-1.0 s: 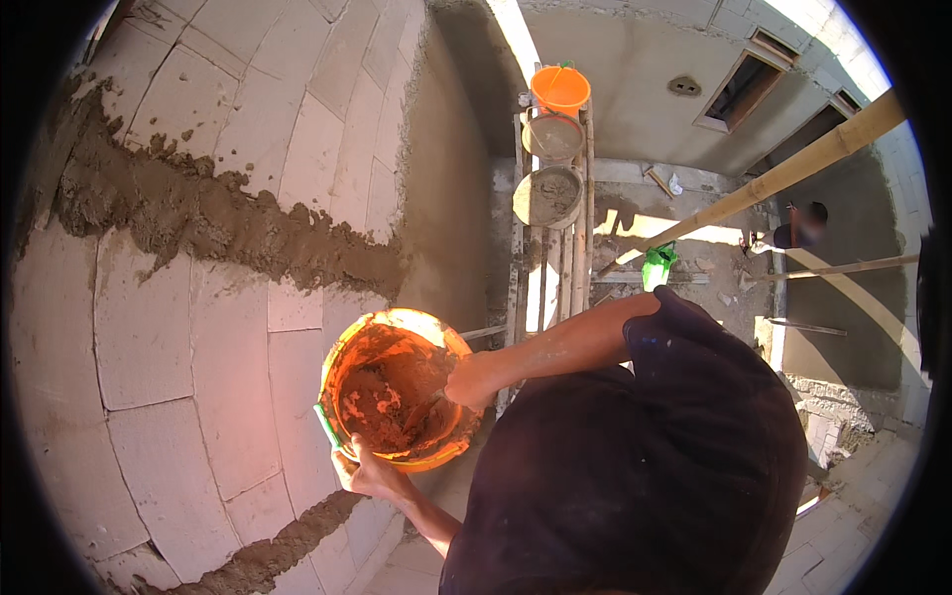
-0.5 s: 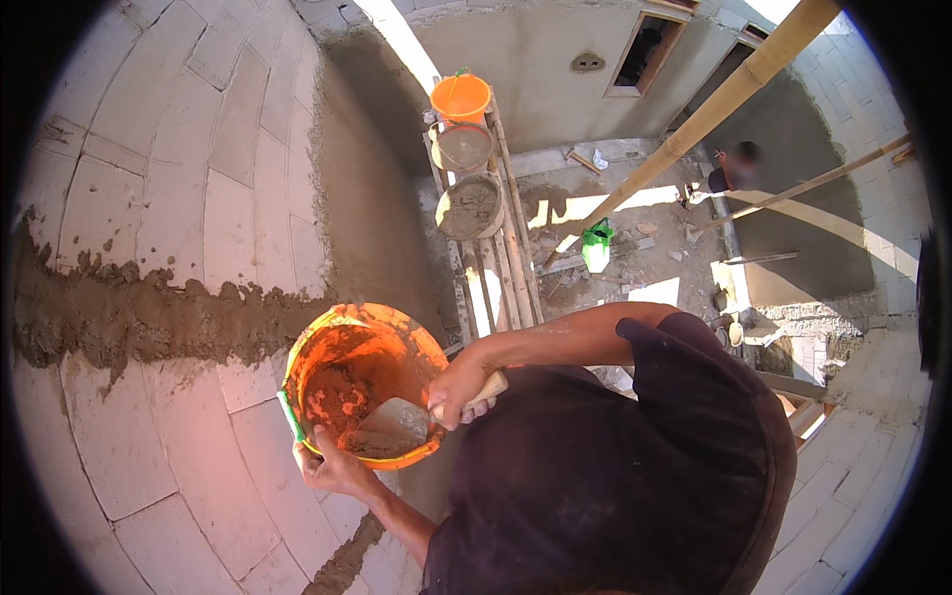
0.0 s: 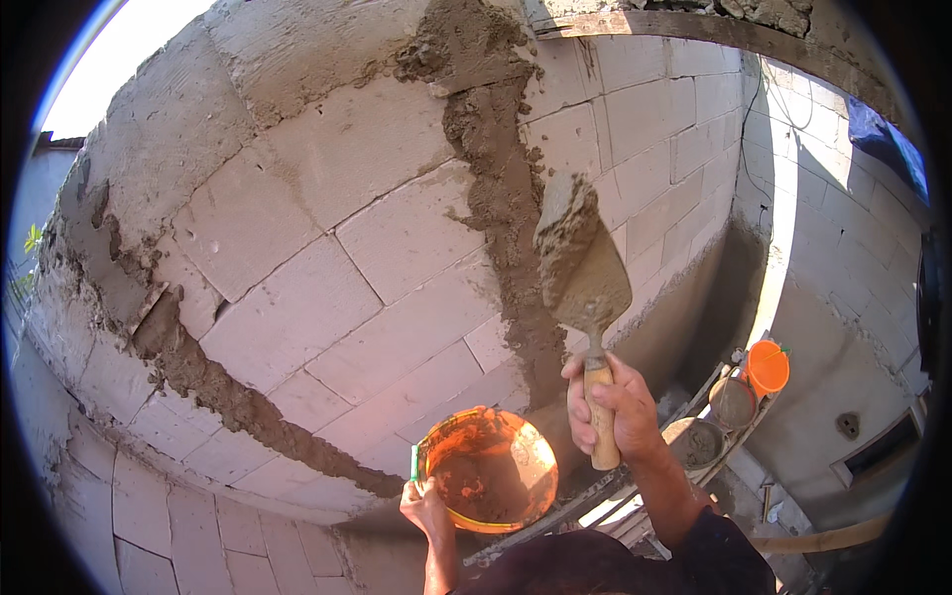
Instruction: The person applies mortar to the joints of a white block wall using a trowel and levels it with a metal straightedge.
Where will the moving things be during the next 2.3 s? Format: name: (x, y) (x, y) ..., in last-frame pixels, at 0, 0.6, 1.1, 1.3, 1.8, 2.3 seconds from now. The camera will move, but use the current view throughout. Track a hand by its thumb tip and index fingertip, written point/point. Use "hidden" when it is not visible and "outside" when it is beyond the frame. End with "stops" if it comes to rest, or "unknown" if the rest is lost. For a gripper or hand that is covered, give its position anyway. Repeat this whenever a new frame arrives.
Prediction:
mortar-stained orange bucket with green grip: (485, 470) (416, 544) (474, 502) (501, 494) (551, 485) (644, 492)
trowel with wooden handle: (591, 305) (478, 168) (540, 476) (540, 511) (569, 496) (659, 504)
left hand: (434, 474)/(434, 476) (377, 552)/(375, 557) (425, 512)/(423, 512) (446, 489)/(447, 490) (500, 473)/(507, 473) (607, 471)/(605, 474)
right hand: (603, 384)/(587, 367) (509, 210)/(517, 196) (558, 510)/(568, 495) (559, 527)/(569, 515) (628, 504)/(607, 518) (663, 526)/(666, 524)

